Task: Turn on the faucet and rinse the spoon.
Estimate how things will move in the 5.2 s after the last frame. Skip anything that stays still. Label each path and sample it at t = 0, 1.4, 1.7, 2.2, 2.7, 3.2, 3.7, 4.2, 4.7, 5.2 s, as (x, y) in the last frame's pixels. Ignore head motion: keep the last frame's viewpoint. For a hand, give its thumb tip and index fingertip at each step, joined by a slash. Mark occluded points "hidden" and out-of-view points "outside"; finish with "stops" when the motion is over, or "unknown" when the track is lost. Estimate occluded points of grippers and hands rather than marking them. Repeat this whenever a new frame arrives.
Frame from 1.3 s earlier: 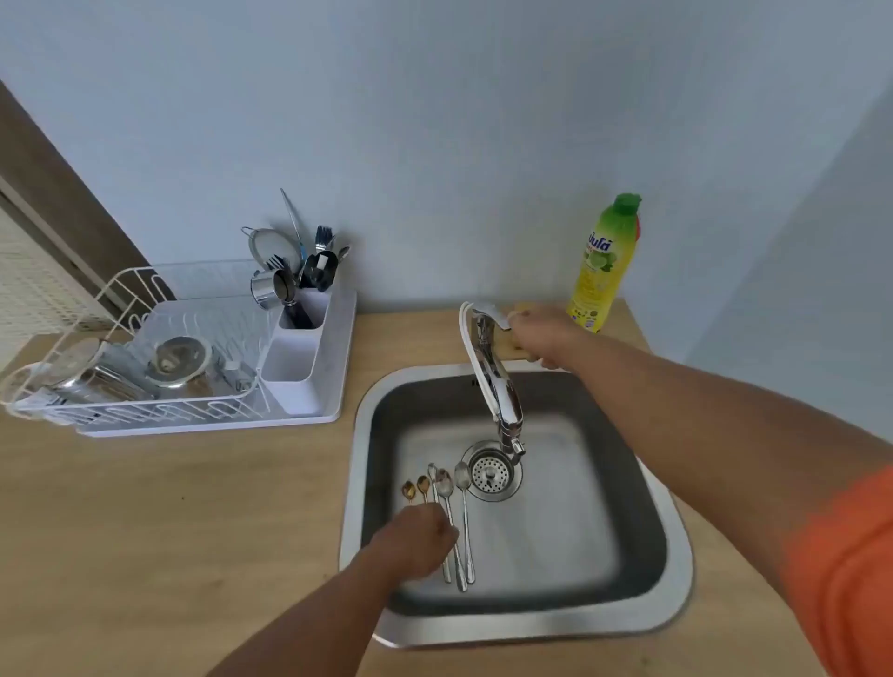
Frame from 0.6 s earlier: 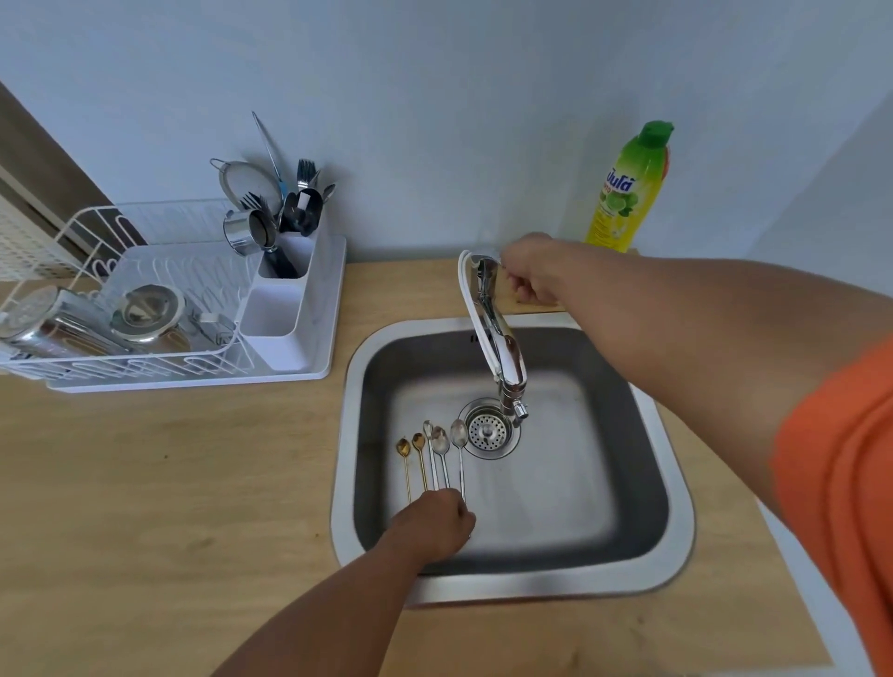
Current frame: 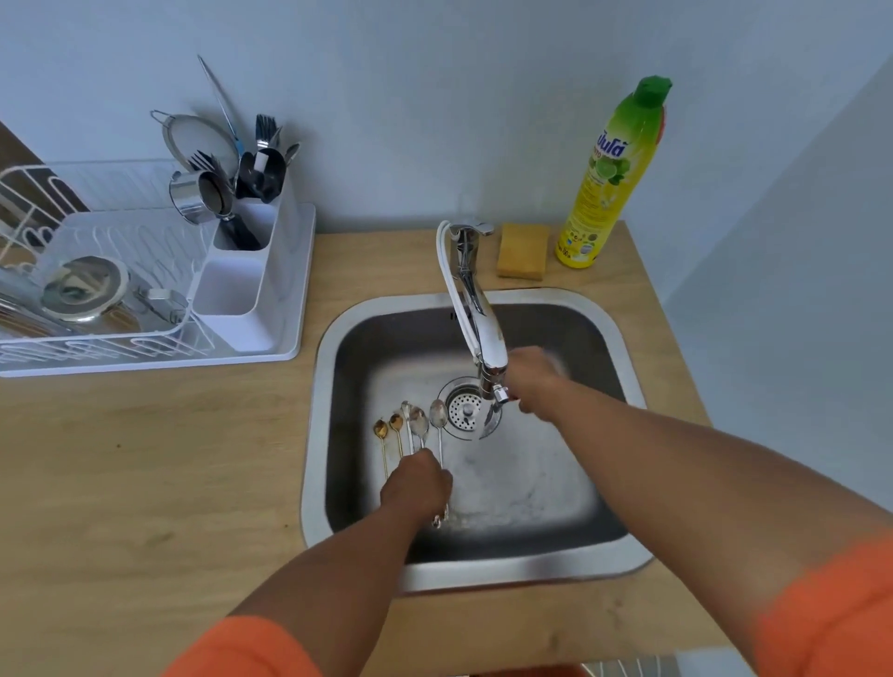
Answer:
long silver spoon: (441, 452) (489, 471) (501, 482) (499, 485) (492, 493) (485, 480) (499, 475) (493, 465) (498, 488) (497, 494)
left hand: (441, 468)/(436, 474) (460, 438)/(472, 459) (479, 431)/(481, 429) (471, 445)/(478, 437) (457, 417)/(479, 433) (464, 430)/(478, 433) (458, 428)/(495, 427) (459, 421)/(478, 416) (470, 435)/(484, 425) (469, 430)/(479, 431)
right hand: (503, 369)/(496, 379) (479, 437)/(478, 444) (477, 439)/(479, 457) (485, 446)/(480, 462) (479, 462)/(475, 465) (463, 446)/(459, 455) (482, 458)/(470, 446) (484, 455)/(482, 461) (482, 454)/(480, 464) (481, 449)/(472, 464)

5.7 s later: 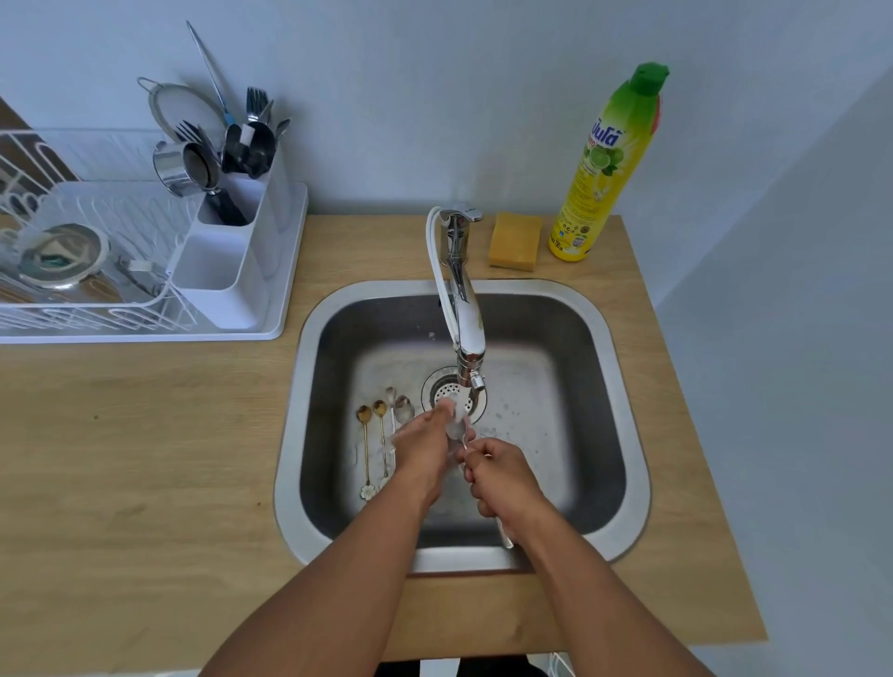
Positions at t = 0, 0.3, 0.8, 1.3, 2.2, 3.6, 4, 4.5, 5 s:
long silver spoon: (477, 475) (486, 468) (482, 457) (488, 449) (459, 449) (476, 419) (490, 414) (505, 464) (519, 458)
left hand: (450, 401)/(460, 415) (452, 414)/(478, 411) (446, 393)/(454, 396) (441, 402)/(454, 402) (441, 421)/(457, 421) (460, 429)/(475, 445) (459, 444)/(475, 451) (459, 404)/(474, 403) (465, 407)/(490, 407)
right hand: (468, 455)/(457, 464) (481, 442)/(468, 453) (466, 442)/(457, 452) (483, 451)/(469, 459) (441, 425)/(439, 431) (457, 413)/(455, 418) (472, 402)/(466, 413) (481, 446)/(475, 463) (495, 450)/(491, 468)

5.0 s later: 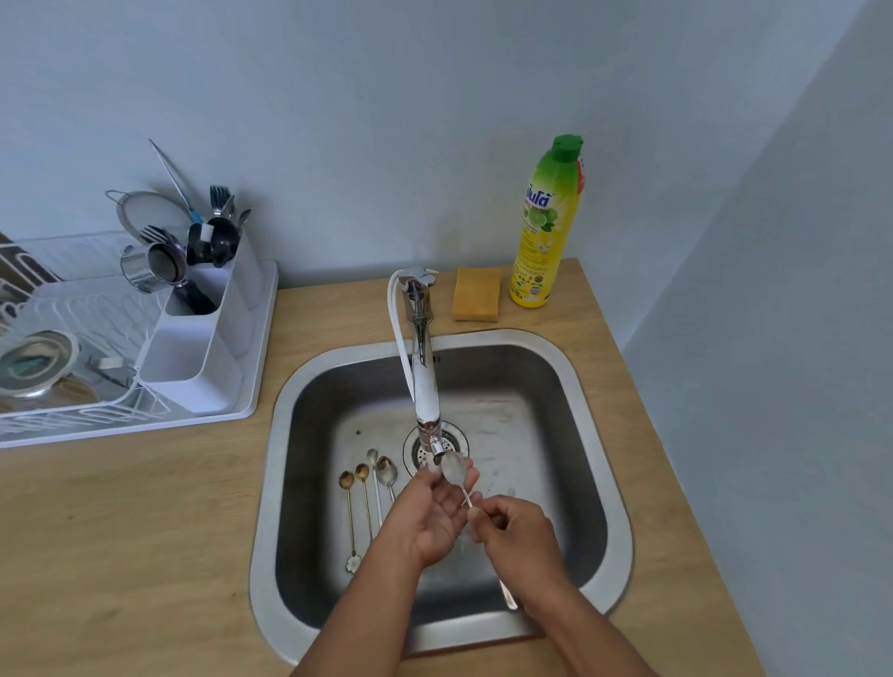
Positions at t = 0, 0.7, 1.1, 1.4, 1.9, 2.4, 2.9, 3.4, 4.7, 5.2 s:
long silver spoon: (479, 526) (467, 525) (486, 492) (483, 488) (477, 471) stops
long silver spoon: (392, 489) (392, 489) (396, 513) (397, 509) (416, 514) (446, 526) (454, 542) (460, 533) (463, 542) (461, 532)
left hand: (440, 466)/(466, 463) (441, 500)/(447, 502) (409, 514)/(407, 516) (403, 509)/(402, 522) (414, 510)/(414, 527) (443, 510)/(452, 523) (443, 497)/(441, 494) (430, 486)/(437, 480) (452, 475)/(455, 483) (428, 472)/(439, 478)
right hand: (471, 510)/(469, 530) (457, 494)/(451, 507) (487, 492)/(481, 496) (486, 487)/(483, 493) (478, 476)/(481, 489) (444, 481)/(438, 509) (446, 501)/(447, 534) (450, 495)/(452, 521) (452, 500)/(449, 516) (450, 504)/(449, 516)

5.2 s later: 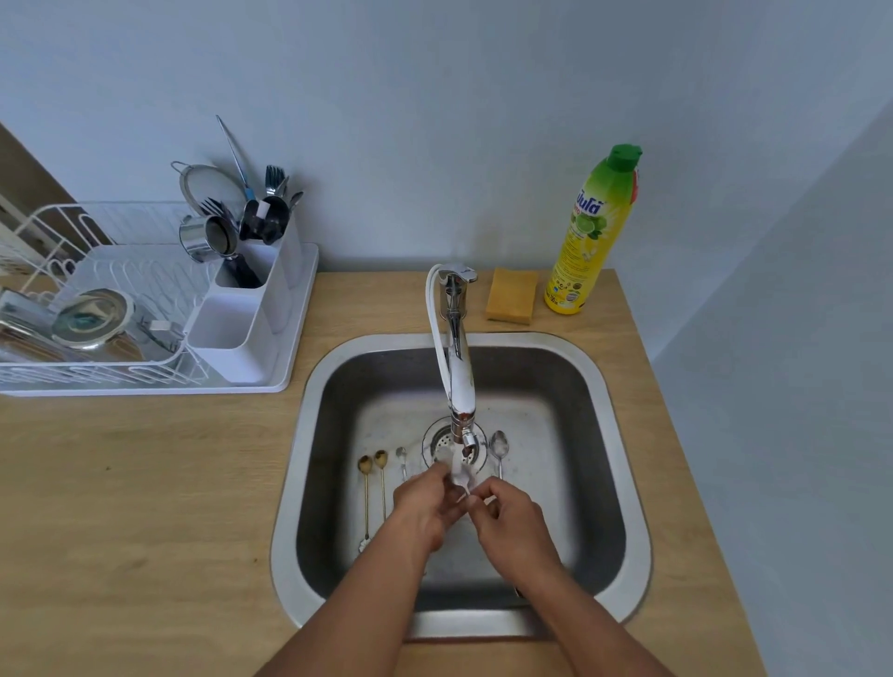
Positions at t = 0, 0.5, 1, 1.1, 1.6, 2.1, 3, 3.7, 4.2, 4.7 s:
long silver spoon: (486, 525) (490, 526) (490, 520) (488, 523) (484, 533) (484, 531) (457, 529) (454, 501) (457, 500) (460, 482)
left hand: (449, 465)/(459, 472) (459, 481)/(459, 469) (457, 474)/(456, 457) (459, 475)/(446, 458) (443, 473)/(467, 479) (456, 482)/(470, 474) (453, 480)/(466, 485) (455, 482)/(479, 488) (440, 517)/(460, 543) (444, 467)/(471, 478)
right hand: (470, 498)/(468, 510) (475, 500)/(471, 513) (476, 492)/(472, 504) (473, 492)/(469, 504) (468, 512)/(446, 499) (471, 505)/(452, 497) (454, 494)/(458, 510) (462, 475)/(448, 481) (456, 454)/(440, 454) (453, 472)/(444, 465)

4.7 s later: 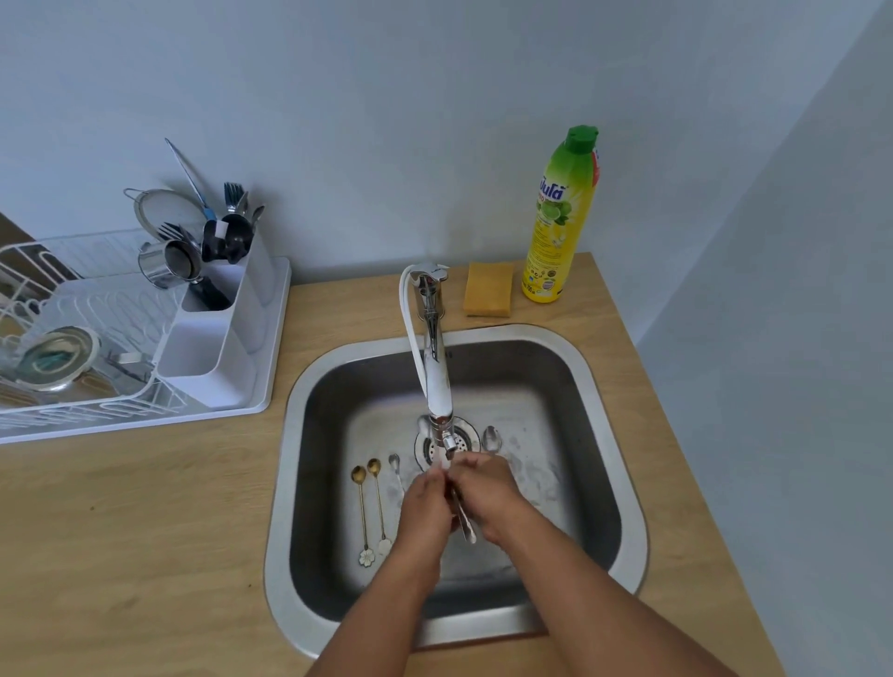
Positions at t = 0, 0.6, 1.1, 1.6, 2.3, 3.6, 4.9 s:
long silver spoon: (449, 484) (461, 482) (443, 477) (515, 463) (510, 481) stops
thin silver stirring spoon: (400, 484) (400, 484) (400, 484) (408, 509) (411, 510) (458, 502) (465, 530)
left hand: (434, 470)/(462, 478) (460, 453)/(480, 462) (440, 473)/(461, 466) (413, 510)/(412, 513) (412, 515)/(411, 528) (460, 471)/(459, 468) (441, 455)/(459, 468)
right hand: (444, 474)/(434, 468) (457, 465)/(444, 477) (444, 469)/(427, 477) (515, 472)/(518, 468) (511, 493)/(518, 500) (464, 487)/(457, 495) (450, 499)/(443, 503)

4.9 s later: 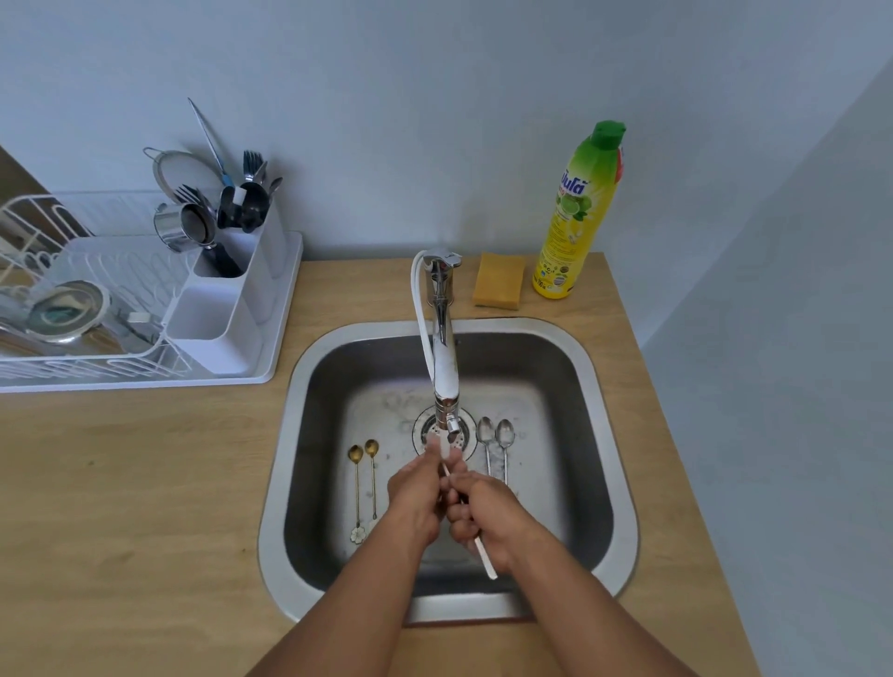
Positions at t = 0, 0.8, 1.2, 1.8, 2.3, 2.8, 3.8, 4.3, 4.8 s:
thin silver stirring spoon: (465, 510) (478, 515) (484, 510) (458, 472) (457, 487) (442, 505) (541, 486) (524, 492) (524, 480)
small gold spoon: (374, 486) (374, 486) (374, 486) (374, 486) (374, 486) (374, 486) (374, 479) (382, 490) (446, 489)
left hand: (440, 440)/(456, 455) (436, 443)/(464, 455) (454, 455)/(447, 446) (447, 442)/(464, 444) (444, 450)/(463, 453) (445, 442)/(463, 473) (378, 482)/(368, 496) (379, 497)/(377, 506) (443, 487)/(449, 515)
right hand: (446, 483)/(439, 486) (456, 492)/(453, 492) (467, 495)/(462, 493) (457, 474)/(446, 495) (464, 493)/(455, 521) (445, 450)/(443, 455) (538, 455)/(531, 456) (526, 457)/(525, 465) (440, 467)/(436, 486)

